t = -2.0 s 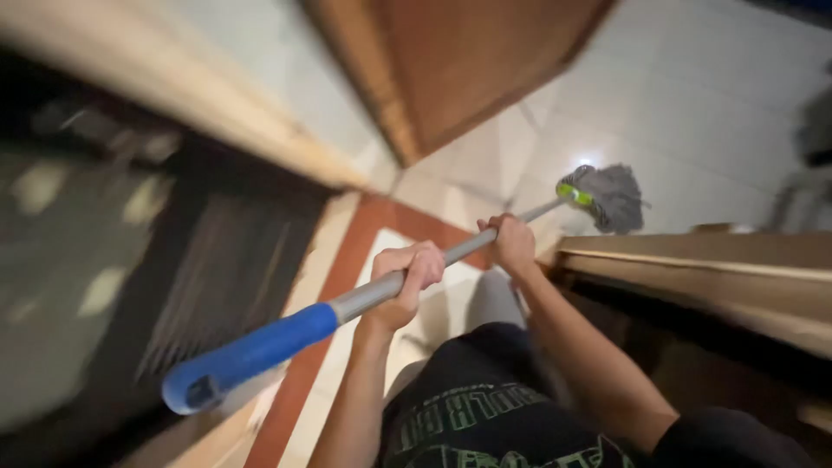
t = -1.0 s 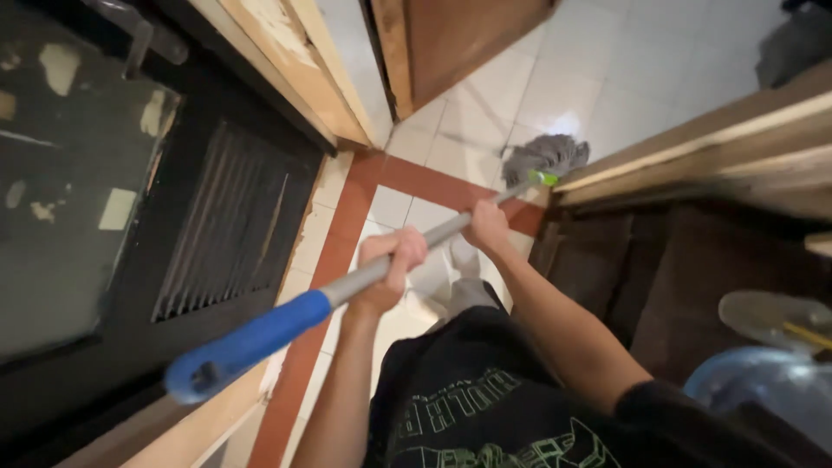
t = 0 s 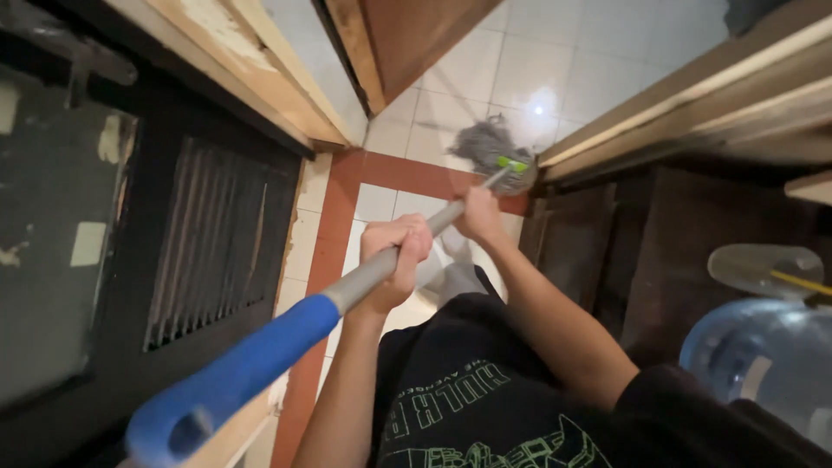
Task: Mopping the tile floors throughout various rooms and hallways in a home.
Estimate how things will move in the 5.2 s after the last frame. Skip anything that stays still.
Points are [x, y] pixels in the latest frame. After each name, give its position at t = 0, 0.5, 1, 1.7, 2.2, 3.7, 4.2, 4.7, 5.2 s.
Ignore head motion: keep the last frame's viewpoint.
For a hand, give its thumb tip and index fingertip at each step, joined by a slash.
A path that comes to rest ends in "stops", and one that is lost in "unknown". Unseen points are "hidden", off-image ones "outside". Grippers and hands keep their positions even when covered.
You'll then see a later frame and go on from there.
gray string mop with blue grip: [446, 216] [325, 255] [404, 275] [326, 324] [399, 332] [366, 359] [240, 361] [233, 376] outside
left hand: [416, 232]/[409, 256] [283, 306]/[287, 335] [344, 318]/[342, 348] [319, 395]/[333, 411] [350, 401]/[346, 426] [296, 438]/[290, 455] outside outside outside
right hand: [451, 207]/[453, 201] [335, 237]/[333, 231] [421, 259]/[417, 249] [319, 291]/[330, 288] [417, 301]/[414, 290] [394, 315]/[397, 313] [266, 311]/[271, 306] [255, 322]/[262, 320] outside

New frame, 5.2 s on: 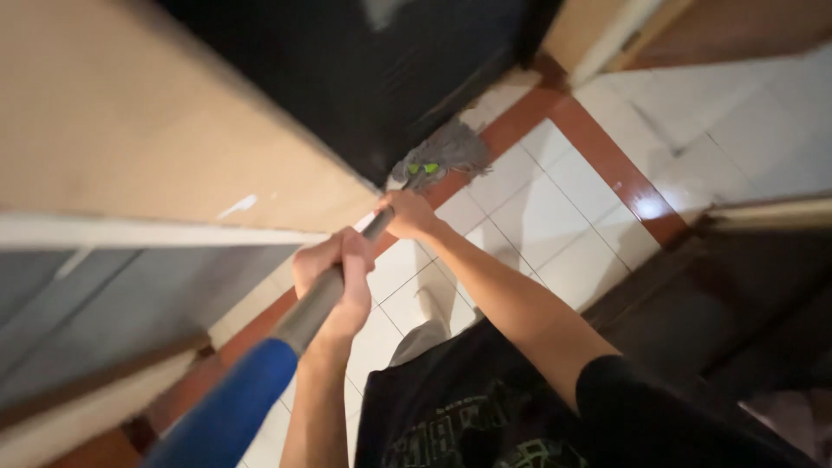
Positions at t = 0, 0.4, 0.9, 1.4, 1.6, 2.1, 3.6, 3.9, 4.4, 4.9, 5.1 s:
gray string mop with blue grip: [378, 224] [440, 264] [547, 184] [470, 358] [471, 404] [552, 261] [596, 227] [601, 270] [479, 184] [518, 292] [524, 346]
left hand: [352, 236]/[364, 267] [439, 322]/[444, 345] [571, 218]/[575, 230] [506, 446]/[515, 451] outside [575, 327]/[578, 332] [642, 251]/[640, 269] [614, 339]/[598, 318] [475, 238]/[455, 254] [486, 355]/[462, 361] [505, 403]/[479, 406]
right hand: [379, 219]/[376, 217] [433, 250]/[434, 249] [531, 183]/[532, 164] [447, 310]/[452, 308] [451, 347]/[452, 349] [542, 227]/[539, 226] [580, 227]/[568, 218] [584, 266]/[586, 253] [484, 180]/[477, 165] [523, 271]/[531, 262] [506, 318]/[528, 310]

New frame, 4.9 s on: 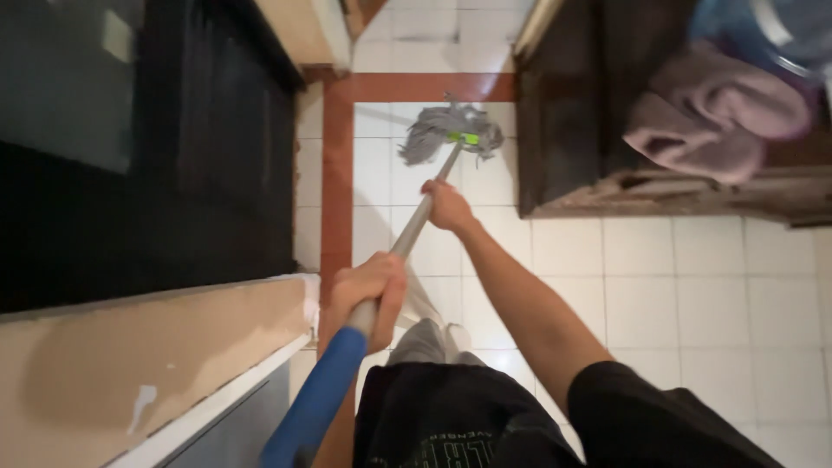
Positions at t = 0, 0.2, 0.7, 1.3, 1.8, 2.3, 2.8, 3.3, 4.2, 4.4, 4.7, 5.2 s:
gray string mop with blue grip: [419, 220] [453, 247] [330, 277] [343, 250] [508, 305] [523, 384] [425, 417] [518, 417] [445, 467] outside outside outside
left hand: [400, 277]/[391, 301] [457, 294]/[446, 317] [335, 328]/[330, 358] [312, 287]/[303, 311] [478, 301]/[492, 258] [518, 357]/[516, 353] [431, 353]/[415, 365] [532, 364]/[512, 360] [445, 404]/[441, 406] [509, 438]/[501, 435] [550, 467]/[538, 462] [430, 427]/[431, 423]
right hand: [428, 207]/[426, 195] [440, 246]/[447, 224] [328, 263]/[333, 259] [353, 230]/[358, 228] [512, 330]/[510, 341] outside outside outside outside outside outside outside

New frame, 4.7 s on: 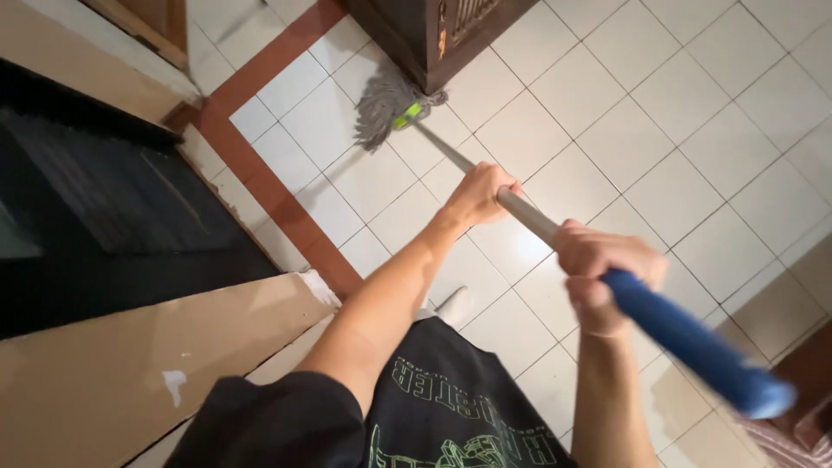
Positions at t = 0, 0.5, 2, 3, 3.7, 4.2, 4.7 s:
gray string mop with blue grip: [517, 207] [408, 251] [521, 289] [506, 256] [617, 78] [543, 37] outside
left hand: [517, 196]/[509, 203] [412, 245]/[413, 243] [496, 262]/[496, 267] [488, 239]/[490, 243] [602, 86]/[595, 88] [517, 49]/[518, 60] [568, 2]/outside
right hand: [580, 283]/[583, 295] [488, 271]/[507, 277] [646, 334]/[659, 336] [626, 283]/[639, 287] [788, 65]/[806, 74] [619, 32]/[634, 42] outside

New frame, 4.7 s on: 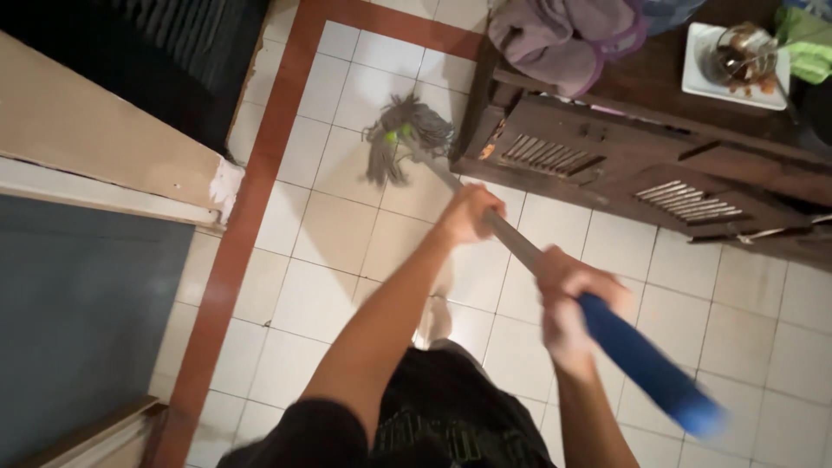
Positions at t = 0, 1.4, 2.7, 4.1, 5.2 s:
gray string mop with blue grip: [503, 230] outside [212, 422] [240, 420] [322, 341]
left hand: [496, 219]/[500, 222] outside [243, 362]/[245, 361] [267, 364]/[268, 355] [340, 300]/[330, 293]
right hand: [553, 294]/[564, 310] outside outside outside [343, 434]/[367, 438]

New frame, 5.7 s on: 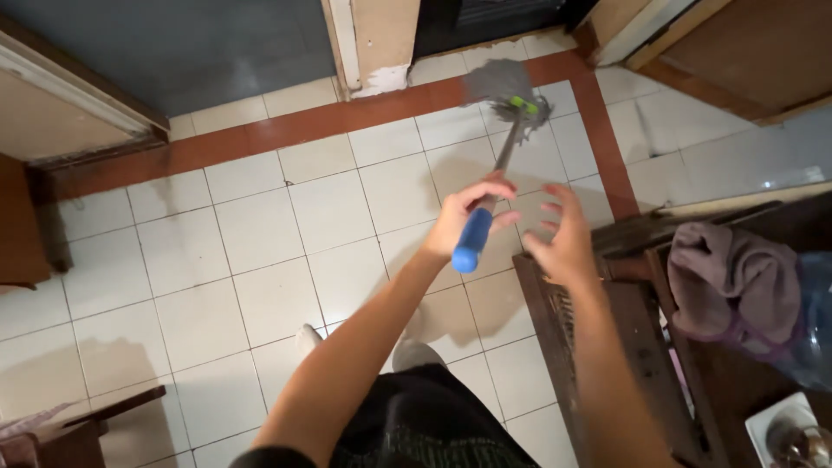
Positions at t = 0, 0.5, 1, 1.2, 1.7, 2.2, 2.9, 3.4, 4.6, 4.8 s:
gray string mop with blue grip: [497, 175] [394, 205] [20, 406] outside outside [254, 302] [282, 314] outside [407, 320] [410, 325]
left hand: [515, 219]/[511, 195] [350, 240]/[333, 266] outside outside outside [136, 370]/[175, 389] [199, 393]/[204, 419] outside [371, 394]/[367, 415] [380, 404]/[371, 423]
right hand: [525, 235]/[544, 186] [426, 200]/[422, 164] [132, 330]/[132, 329] [10, 381]/[10, 367] outside [298, 266]/[299, 265] [323, 274]/[324, 274] [32, 430]/[18, 432] [421, 289]/[423, 284] [428, 285]/[426, 286]

